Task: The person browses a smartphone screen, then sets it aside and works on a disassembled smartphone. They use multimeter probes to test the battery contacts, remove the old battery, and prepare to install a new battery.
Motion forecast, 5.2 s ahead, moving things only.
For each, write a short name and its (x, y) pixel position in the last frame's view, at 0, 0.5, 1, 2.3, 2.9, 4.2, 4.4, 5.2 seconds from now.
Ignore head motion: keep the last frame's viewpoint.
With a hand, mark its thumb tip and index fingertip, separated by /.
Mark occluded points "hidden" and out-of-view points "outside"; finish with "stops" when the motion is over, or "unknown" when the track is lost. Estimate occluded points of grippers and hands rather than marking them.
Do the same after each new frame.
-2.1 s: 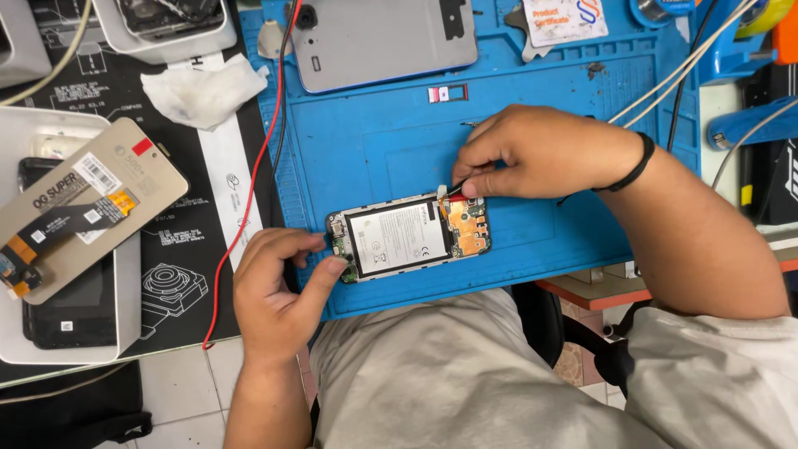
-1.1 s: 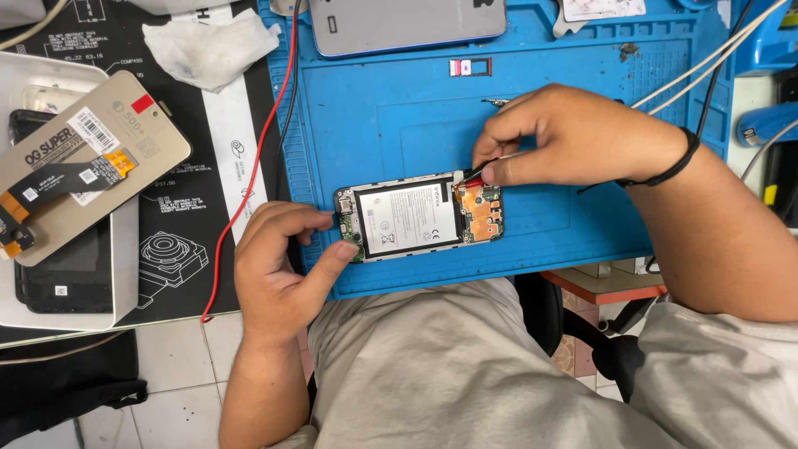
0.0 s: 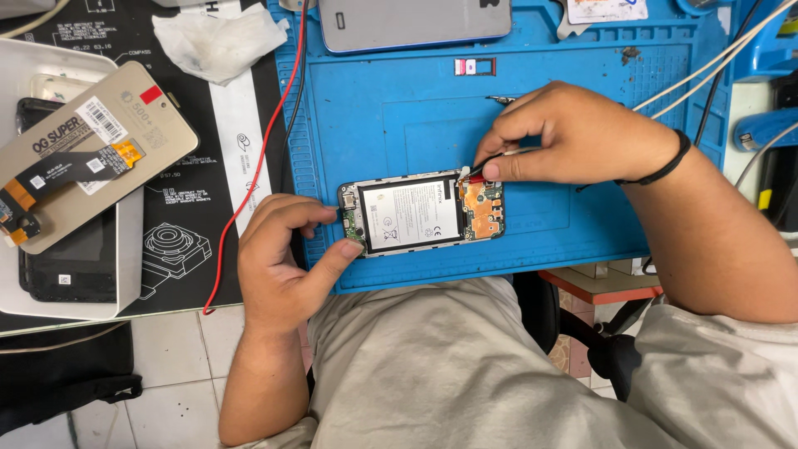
black alligator clip lead: (479, 167) (478, 161) (476, 73) (580, 306) stops
red alligator clip lead: (476, 178) (476, 178) (476, 178) (485, 177) (512, 188) (545, 235) (591, 308) (564, 287)
left hand: (359, 243)/(329, 214) (355, 245)/(325, 214) (356, 247)/(325, 213) (360, 246)/(328, 215) (359, 250)/(327, 219) (358, 240)/(326, 213) (360, 241)/(326, 213) (263, 329)/(234, 319)
right hand: (489, 180)/(479, 166) (487, 174)/(478, 161) (501, 108)/(495, 62) (495, 191)/(486, 176) (561, 178)/(555, 153) (604, 245)/(603, 234) (630, 290)/(613, 276) (428, 375)/(413, 356)

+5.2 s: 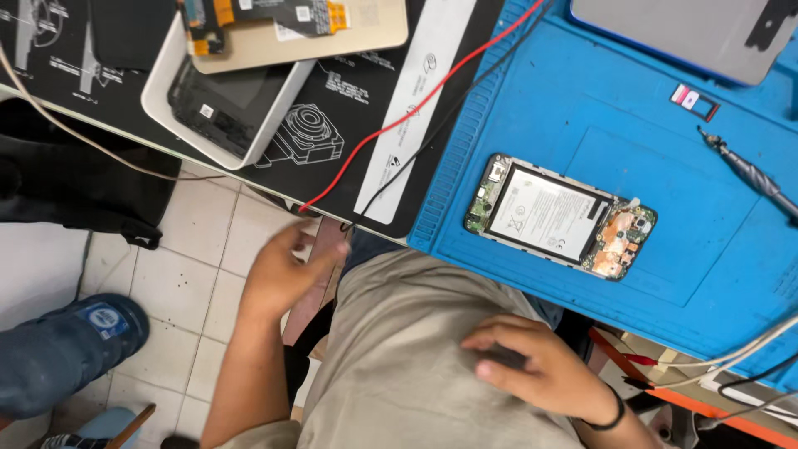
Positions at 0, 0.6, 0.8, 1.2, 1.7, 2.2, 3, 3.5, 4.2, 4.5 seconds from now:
black multimeter probe: (344, 229) (382, 341) (422, 369) (482, 366) (553, 397) (502, 245) (540, 226) (540, 229) (546, 231) (547, 230)
red multimeter probe: (301, 212) (392, 325) (444, 345) (513, 371) (568, 413) outside (607, 294) (604, 295) (721, 313) (678, 286)
left hand: (346, 251)/(320, 229) (326, 319)/(347, 317) (312, 320)/(349, 313) (431, 395)/(442, 385) (482, 412)/(486, 394) (558, 269)/(560, 250) (593, 223)/(589, 211) stops
right hand: (484, 372)/(472, 348) (404, 361)/(400, 308) (426, 379)/(420, 363) (472, 360)/(472, 315) (555, 428)/(534, 395) (676, 305)/(713, 292) (603, 265)/(604, 223) (602, 269)/(600, 223) (642, 279)/(648, 251) (634, 247)/(634, 234)

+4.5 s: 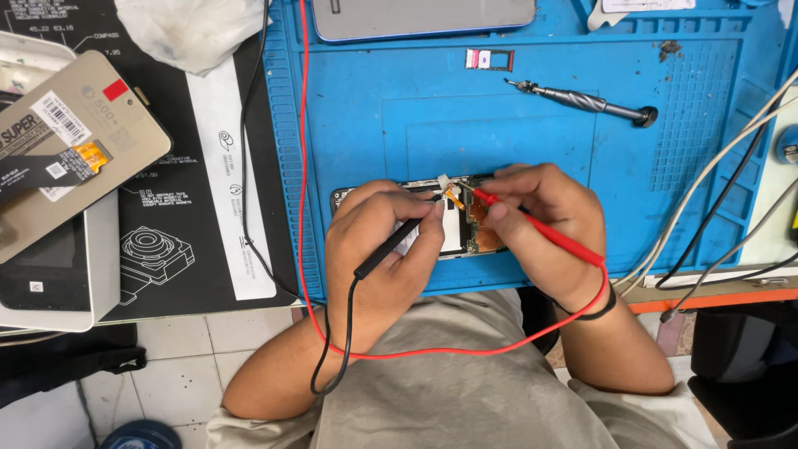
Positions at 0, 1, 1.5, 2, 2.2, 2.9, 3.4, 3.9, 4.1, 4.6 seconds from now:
black multimeter probe: (389, 247) (385, 248) (384, 248) (381, 247) (383, 249) (398, 237) (389, 223) (365, 246) stops
red multimeter probe: (549, 232) (544, 228) (541, 229) (539, 230) (540, 231) (551, 226) (545, 226) (531, 230) (531, 228) (533, 221)
left hand: (436, 210)/(422, 211) (437, 212)/(420, 212) (436, 211)/(421, 209) (436, 211)/(419, 210) (437, 211)/(420, 210) (455, 207)/(435, 209) (447, 190)/(429, 196) (418, 214)/(401, 218) (421, 223)/(399, 228) (415, 219)/(391, 230)
right hand: (499, 208)/(497, 192) (491, 204)/(498, 200) (488, 203)/(496, 200) (487, 203)/(495, 203) (488, 205)/(496, 204) (502, 200)/(509, 198) (497, 195)/(502, 197) (484, 214)/(487, 212) (480, 205)/(483, 201) (483, 196)/(487, 196)

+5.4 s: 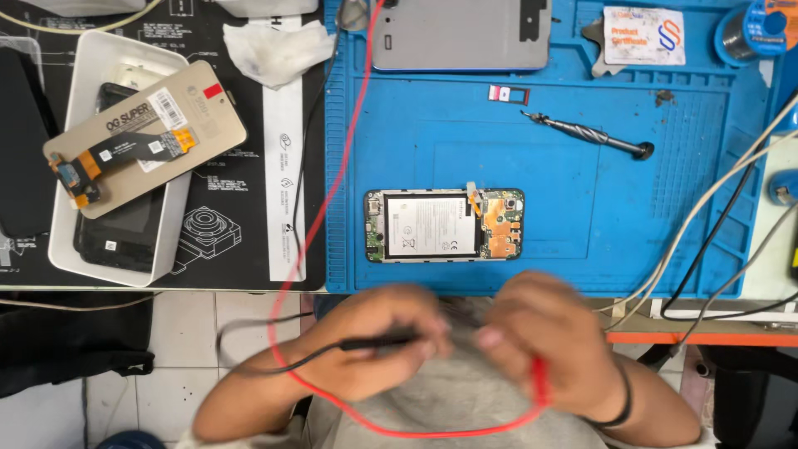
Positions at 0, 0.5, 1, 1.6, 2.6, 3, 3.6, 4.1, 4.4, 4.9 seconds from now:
black multimeter probe: (378, 340) (271, 305) (195, 280) hidden hidden hidden hidden hidden hidden hidden
red multimeter probe: (539, 377) (304, 328) (174, 273) hidden hidden hidden hidden hidden hidden hidden
small piece of whitish tape: (471, 187) (471, 187) hidden hidden (494, 218) (494, 218) (490, 218) (490, 218) (491, 221) (578, 228)
left hand: (431, 348)/(438, 331) (225, 358)/(216, 375) (206, 294)/(174, 275) (357, 372)/(351, 354) (504, 234)/(483, 239) (500, 235)/(483, 240) (489, 230)/(474, 239) (487, 229)/(475, 240) (484, 230)/(472, 241) (488, 247)/(477, 241)
right hand: (474, 330)/(487, 327) (480, 276)/(488, 242) (497, 201)/(491, 190) (506, 220)/(506, 221) (507, 219)/(494, 230) (506, 218)/(491, 231) (503, 215)/(492, 227) (503, 216)/(492, 225) (506, 216)/(495, 226) (618, 241)/(598, 229)

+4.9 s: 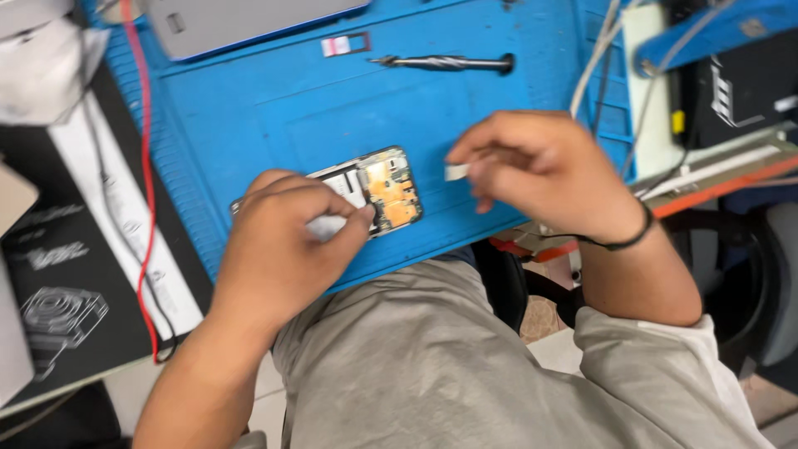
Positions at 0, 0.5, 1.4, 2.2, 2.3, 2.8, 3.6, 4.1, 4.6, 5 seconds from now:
disassembled smartphone with battery: (332, 208) (341, 211) (334, 208) (376, 190) (364, 195) stops
left hand: (366, 221)/(353, 218) (324, 229)/(302, 196) (310, 271)/(278, 178) (287, 255)/(215, 174) (294, 261)/(231, 169) (297, 251)/(256, 169) (298, 244)/(269, 174) (299, 244)/(273, 178) (309, 241)/(278, 187) (314, 242)/(283, 190)
right hand: (491, 172)/(470, 165) (691, 185)/(690, 185) (451, 235)/(437, 211) (374, 172)/(327, 152) (363, 178)/(318, 164) (358, 201)/(308, 203) (372, 217)/(307, 200) (354, 219)/(312, 196) (349, 227)/(326, 191) (330, 192)/(323, 180)

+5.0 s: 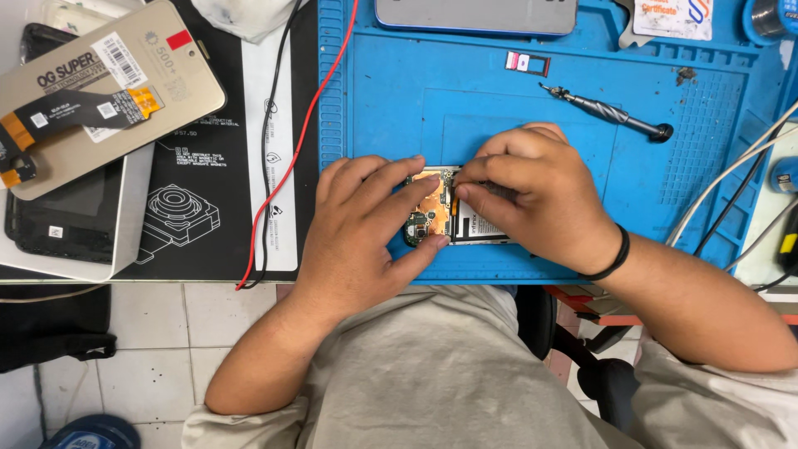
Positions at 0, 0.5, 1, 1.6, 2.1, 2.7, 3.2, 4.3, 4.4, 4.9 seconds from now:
left hand: (441, 239)/(434, 181) (443, 243)/(433, 185) (445, 244)/(432, 185) (453, 266)/(454, 202) (452, 276)/(459, 229) (444, 263)/(443, 219) (441, 262)/(434, 214) (442, 258)/(434, 203) (442, 258)/(434, 191) (445, 256)/(435, 182)
right hand: (462, 195)/(464, 182) (455, 190)/(462, 171) (458, 193)/(469, 172) (496, 225)/(469, 219) (454, 199)/(442, 191) (481, 221)/(467, 204) (477, 260)/(461, 233) (457, 189)/(463, 163) (457, 191)/(461, 164) (461, 187)/(465, 162)

